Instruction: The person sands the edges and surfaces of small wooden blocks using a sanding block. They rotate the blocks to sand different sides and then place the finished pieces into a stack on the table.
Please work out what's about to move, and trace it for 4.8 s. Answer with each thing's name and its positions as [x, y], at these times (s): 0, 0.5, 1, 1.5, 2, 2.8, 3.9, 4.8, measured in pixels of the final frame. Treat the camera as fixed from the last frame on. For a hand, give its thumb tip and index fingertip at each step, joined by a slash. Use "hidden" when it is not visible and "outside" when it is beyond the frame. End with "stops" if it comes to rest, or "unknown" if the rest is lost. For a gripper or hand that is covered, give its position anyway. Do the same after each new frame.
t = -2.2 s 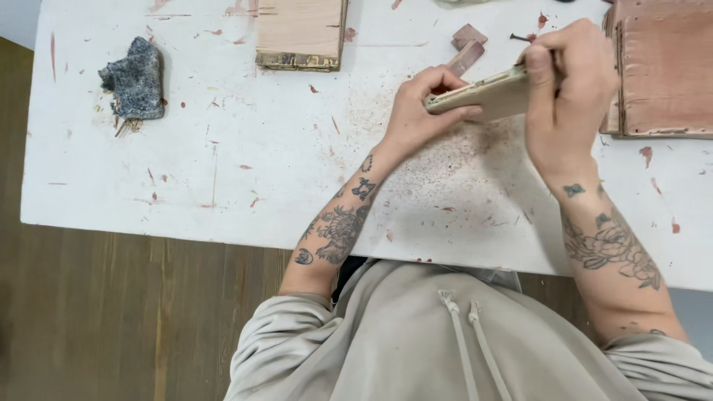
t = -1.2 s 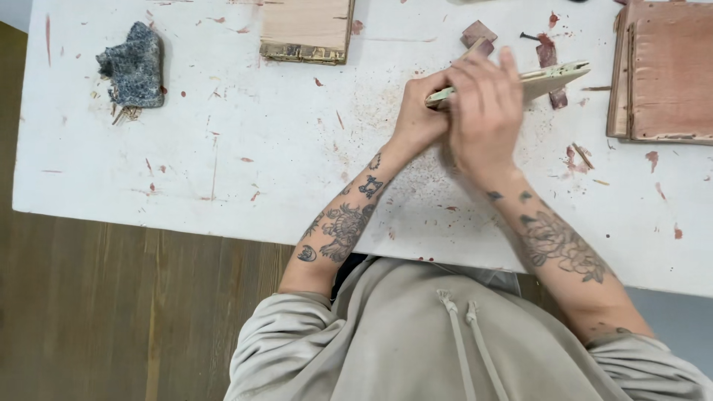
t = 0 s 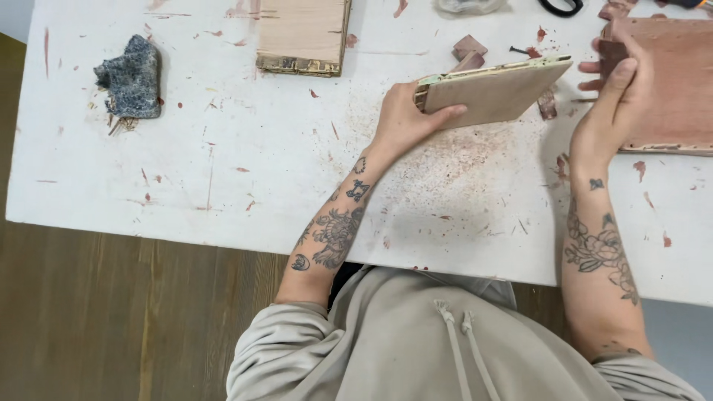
square plywood panel with one glue-stained edge: [494, 92] [492, 72] [465, 75] [459, 51] [469, 72] [485, 73] [530, 56] [473, 75]
small piece of maroon sandpaper with tan backing: hidden [575, 74] [521, 96] [495, 114] [521, 62] [480, 79] hidden [606, 79]
left hand: [468, 110]/[451, 102] [440, 149]/[458, 93] [429, 90]/[455, 78] [415, 76]/[452, 69] [409, 81]/[460, 81] [416, 94]/[468, 92] [467, 106]/[458, 67] [429, 111]/[485, 109]
right hand: [633, 61]/[618, 32] [546, 63]/[553, 48] [524, 88]/[526, 80] [491, 132]/[491, 118] [496, 99]/[493, 72] [473, 124]/[462, 83] [579, 108]/[605, 79] [632, 92]/[648, 65]

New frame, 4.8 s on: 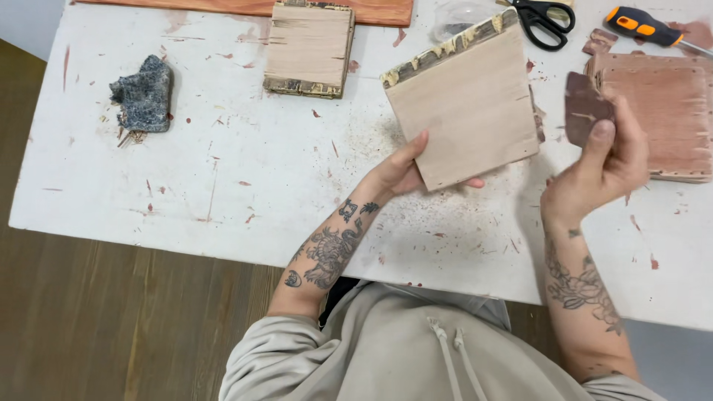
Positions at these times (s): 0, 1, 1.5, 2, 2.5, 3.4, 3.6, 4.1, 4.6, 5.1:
square plywood panel with one glue-stained edge: [466, 102] [464, 103] [491, 122] [488, 130] [496, 131] [444, 88] [450, 82] [456, 99] [629, 112] [673, 118]
small piece of maroon sandpaper with tan backing: [586, 109] [507, 101] [468, 127] [476, 118] [485, 108] [511, 95] [429, 142] [510, 118] [478, 201] [496, 179]
left hand: [425, 133]/[477, 133] [414, 114]/[469, 117] [431, 135]/[483, 134] [415, 130]/[481, 133] [425, 132]/[481, 136] [407, 98]/[460, 100] [410, 115]/[457, 118] [411, 99]/[454, 104] [609, 105]/[599, 90] [650, 132]/[620, 121]
right hand: [609, 122]/[623, 98] [473, 155]/[477, 117] [453, 167]/[435, 146] [507, 141]/[494, 109] [476, 157]/[454, 129] [490, 142]/[479, 111] [438, 179]/[408, 163] [531, 159]/[527, 127] [513, 208]/[497, 206] [510, 197]/[515, 197]

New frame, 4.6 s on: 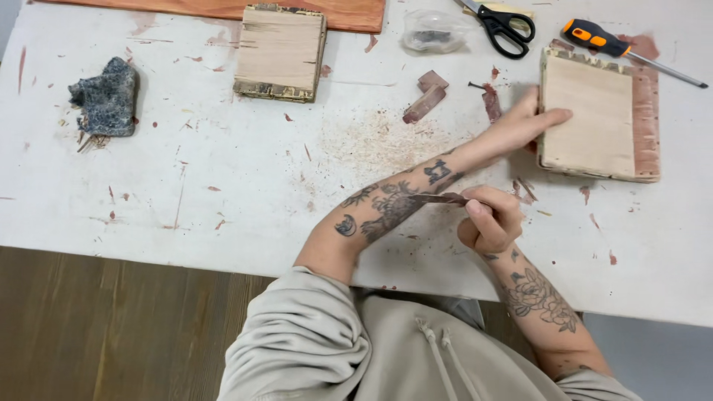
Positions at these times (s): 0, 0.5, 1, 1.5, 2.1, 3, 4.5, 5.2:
square plywood panel with one glue-stained edge: [587, 115] [620, 121] stops
cracked plywood panel with two glue-stained edges: [278, 52] [278, 52] [278, 52] [278, 52] [360, 37] [448, 120] [428, 116] [428, 121]
small piece of maroon sandpaper with tan backing: [448, 199] [464, 177] [463, 192] [483, 169] [491, 166] hidden [486, 144] [495, 148]
left hand: [569, 108]/[561, 95] [607, 133]/[580, 124] [538, 144]/[514, 142] [321, 67]/[245, 14] [354, 59]/[333, 31] [384, 116]/[411, 105] [402, 110]/[385, 81] [402, 113]/[373, 71]
right hand: [482, 206]/[466, 204] [478, 194]/[482, 194] [466, 211]/[475, 208] [465, 198]/[472, 223] [484, 166]/[488, 167] [470, 163]/[463, 145] [450, 138]/[468, 120] [454, 145]/[474, 130]

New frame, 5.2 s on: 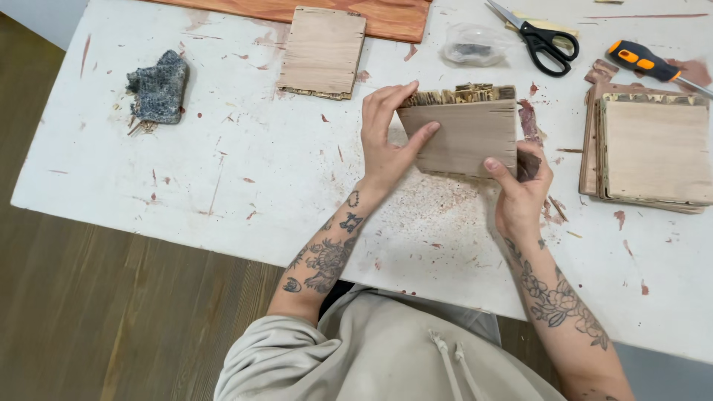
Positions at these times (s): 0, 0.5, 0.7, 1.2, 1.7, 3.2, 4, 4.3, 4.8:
cracked plywood panel with two glue-stained edges: [462, 134] [462, 133] [461, 138] [458, 139] [468, 130] [459, 108] [458, 105] [461, 109] [475, 126]
small piece of maroon sandpaper with tan backing: [528, 165] [526, 165] [521, 170] [522, 170] [536, 158] [525, 163] [524, 157] [565, 146] [541, 131]
left hand: [438, 124]/[414, 82] [437, 121]/[422, 86] [441, 125]/[434, 93] [439, 126]/[416, 88] [466, 145]/[446, 122] [441, 138]/[435, 118] [444, 146]/[441, 129] [447, 150]/[455, 148] [456, 159]/[458, 140]
right hand: [485, 159]/[508, 146] [480, 158]/[502, 146] [477, 163]/[499, 152] [479, 161]/[501, 151] [502, 154]/[517, 140] [491, 161]/[500, 165] [493, 153]/[503, 157] [556, 145]/[562, 128] [529, 119]/[525, 108]

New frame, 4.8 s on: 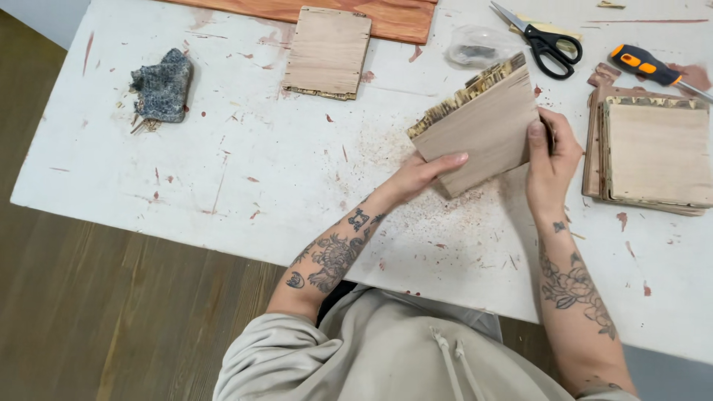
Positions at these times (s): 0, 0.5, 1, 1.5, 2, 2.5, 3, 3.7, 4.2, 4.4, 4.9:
cracked plywood panel with two glue-stained edges: [481, 128] [481, 165] [498, 143] [490, 143] [489, 122] [486, 130] [478, 128] [486, 125] [491, 138] stops
small piece of maroon sandpaper with tan backing: [548, 134] [537, 156] [545, 137] [512, 117] [459, 137] hidden hidden hidden hidden hidden hidden
left hand: [462, 161]/[464, 142] [472, 172]/[468, 162] [472, 162]/[472, 139] [468, 161]/[473, 139] [461, 167]/[465, 140] [464, 167]/[463, 152] [464, 167]/[448, 165] [464, 176]/[456, 167] [392, 118]/[385, 113] [439, 179]/[472, 167] [495, 221]/[536, 206]
right hand: [538, 122]/[533, 111] [527, 136]/[522, 135] [535, 151]/[550, 146] [518, 121]/[518, 93] [464, 142]/[457, 120] [499, 119]/[490, 98] [483, 125]/[470, 103] [474, 140]/[454, 117] [517, 136]/[496, 113] stops

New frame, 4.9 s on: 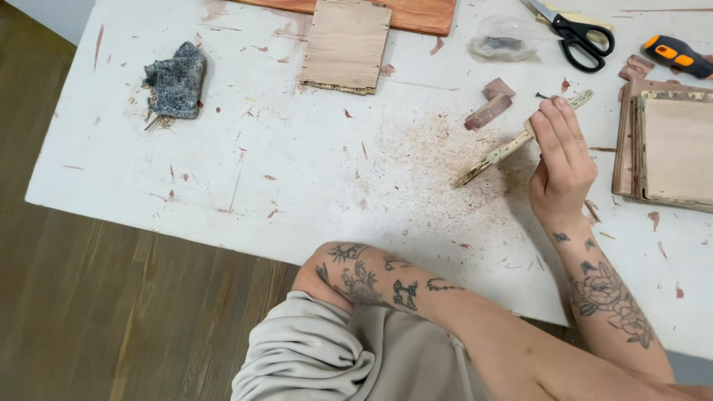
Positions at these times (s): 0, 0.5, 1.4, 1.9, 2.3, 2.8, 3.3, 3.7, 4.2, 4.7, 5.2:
cracked plywood panel with two glue-stained edges: [521, 139] [521, 137] [494, 129] [505, 120] [505, 125] [490, 133] [496, 130] [499, 132] [511, 119] [510, 136] [506, 141]
left hand: [546, 232]/[593, 216] [621, 294]/[638, 260] [494, 165]/[465, 176] [485, 167]/[467, 173] [490, 166]/[477, 159] [491, 165]/[479, 150] [488, 167]/[465, 163] [492, 165]/[471, 172] [481, 170]/[473, 134] [491, 171]/[488, 145] [484, 174]/[486, 137]
right hand: [555, 136]/[535, 114] [542, 132]/[533, 114] [529, 97]/[531, 70] [479, 134]/[471, 113] [577, 96]/[586, 73] [530, 96]/[537, 71] [534, 107]/[524, 82] [533, 108]/[527, 81] [484, 136]/[480, 114] [537, 130]/[521, 110] [561, 109]/[555, 80]

